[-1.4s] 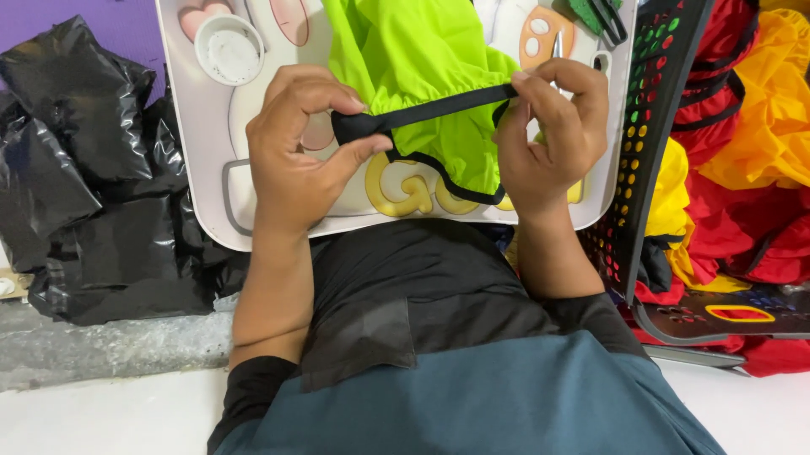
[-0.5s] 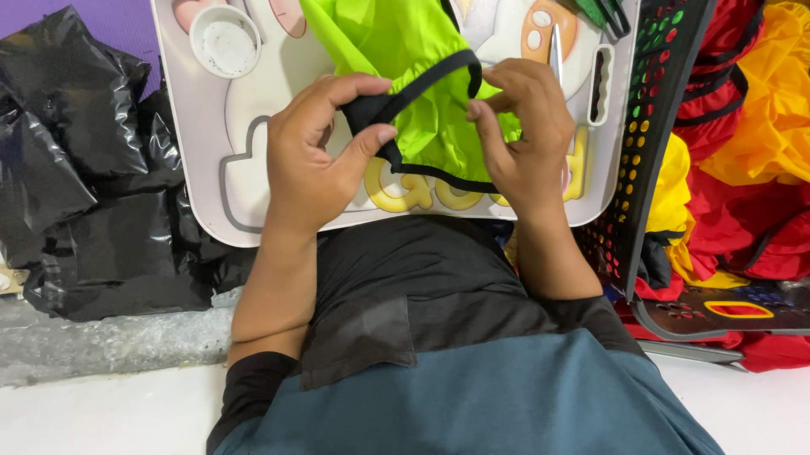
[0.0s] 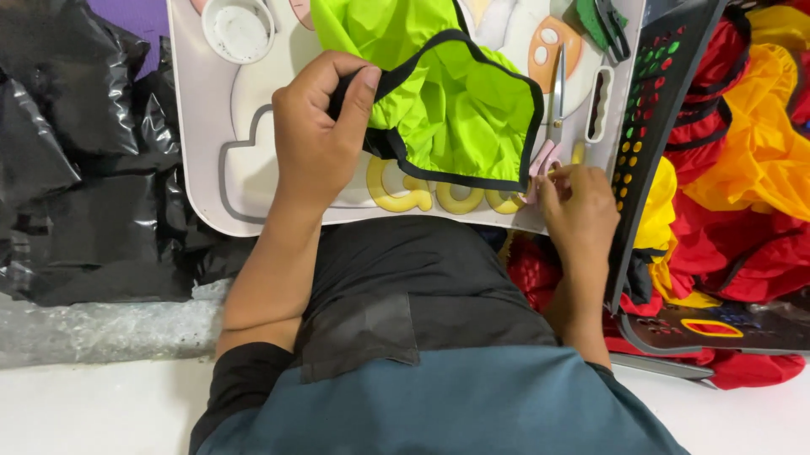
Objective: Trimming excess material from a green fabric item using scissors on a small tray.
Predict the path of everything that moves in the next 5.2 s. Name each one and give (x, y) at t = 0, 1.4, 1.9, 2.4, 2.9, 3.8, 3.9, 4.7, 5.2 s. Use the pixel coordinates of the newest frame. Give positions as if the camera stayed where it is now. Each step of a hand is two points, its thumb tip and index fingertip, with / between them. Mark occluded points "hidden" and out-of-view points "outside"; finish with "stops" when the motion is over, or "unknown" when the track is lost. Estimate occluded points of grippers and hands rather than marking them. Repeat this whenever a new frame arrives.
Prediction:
lime green fabric cover with black trim: (433, 86) (403, 82) (385, 85) (382, 88) (386, 94) (395, 100) (401, 99) (411, 75) (409, 79)
pink-handled scissors: (554, 126) (555, 137) (491, 127) (455, 132) (540, 117) (567, 106) (530, 79) (508, 56) (503, 60)
left hand: (375, 76)/(378, 83) (370, 94)/(361, 64) (347, 86)/(346, 66) (364, 100)/(360, 77) (359, 105)/(358, 85) (356, 124)/(369, 79) (370, 136)/(374, 103) (416, 141)/(423, 134) (438, 159)/(424, 120)
right hand: (543, 181)/(558, 181) (538, 222)/(547, 186) (487, 180)/(537, 156) (494, 176)/(514, 155) (529, 164)/(552, 146) (522, 159)/(560, 142) (479, 163)/(523, 125) (459, 113)/(492, 91) (455, 110)/(490, 81)

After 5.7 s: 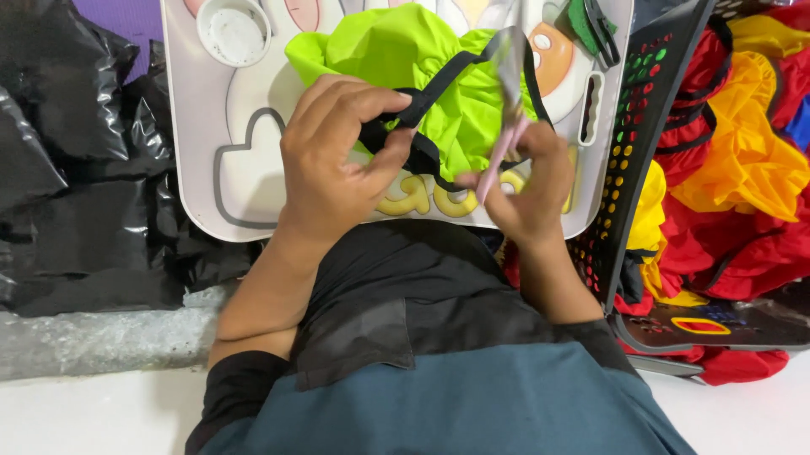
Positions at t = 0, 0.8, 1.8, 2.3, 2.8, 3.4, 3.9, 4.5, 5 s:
pink-handled scissors: (511, 114) (503, 159) (532, 154) (484, 163) (476, 164) (472, 162) (497, 156) (470, 159) (502, 157)
left hand: (408, 132)/(402, 105) (401, 143)/(400, 121) (399, 138)/(398, 118) (404, 139)/(398, 117) (407, 131)/(396, 116) (403, 126)/(396, 114) (397, 116)/(394, 107) (401, 124)/(401, 114) (404, 128)/(406, 119)
right hand: (452, 175)/(512, 133) (503, 165)/(530, 163) (491, 190)/(542, 170) (465, 190)/(496, 180) (458, 202)/(492, 184) (456, 197)/(480, 197) (457, 208)/(505, 178) (452, 209)/(484, 184) (464, 233)/(488, 181)

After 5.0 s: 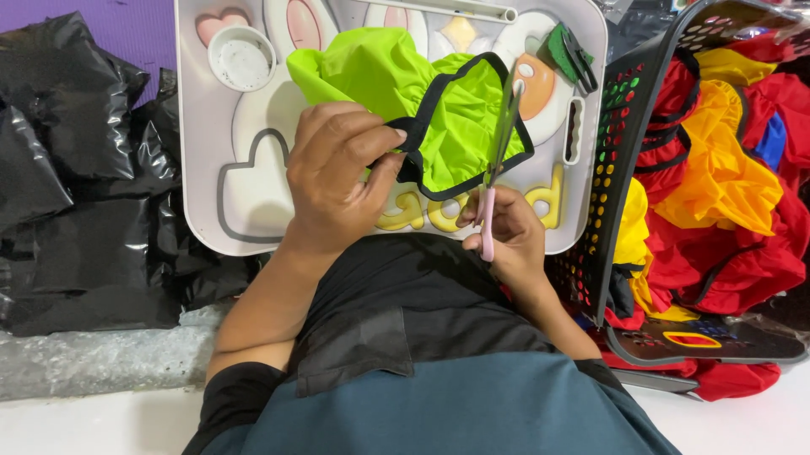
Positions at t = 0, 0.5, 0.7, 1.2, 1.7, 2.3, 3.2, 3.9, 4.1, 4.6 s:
pink-handled scissors: (492, 174) (494, 178) (494, 179) (498, 176) (515, 168) (533, 162) (528, 148) (523, 149) (523, 149) (521, 156)
right hand: (459, 246)/(479, 198) (472, 258)/(469, 209) (469, 261)/(465, 210) (459, 254)/(467, 200) (473, 244)/(487, 186) (480, 228)/(512, 179) (480, 221)/(507, 175) (478, 220)/(503, 175) (478, 220)/(504, 176) (480, 207)/(513, 181)

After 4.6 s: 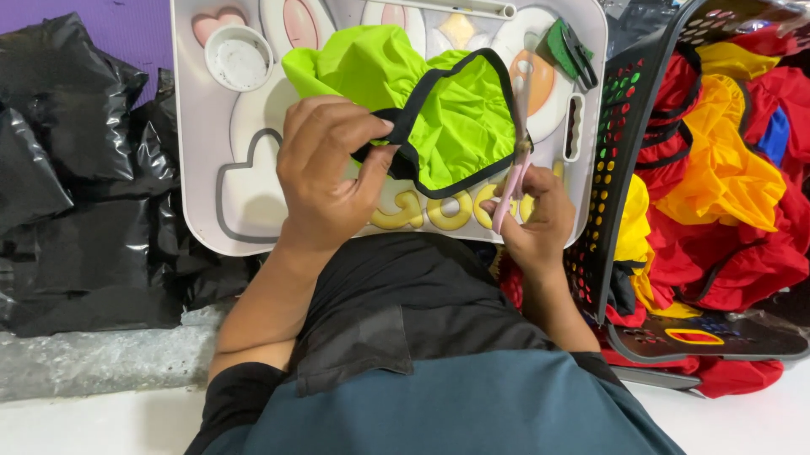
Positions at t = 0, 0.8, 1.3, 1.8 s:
pink-handled scissors: (521, 152) (473, 175) (492, 173) (491, 179)
right hand: (480, 203)/(514, 177) (482, 215)/(500, 192) (479, 215)/(505, 193) (477, 218)/(508, 195)

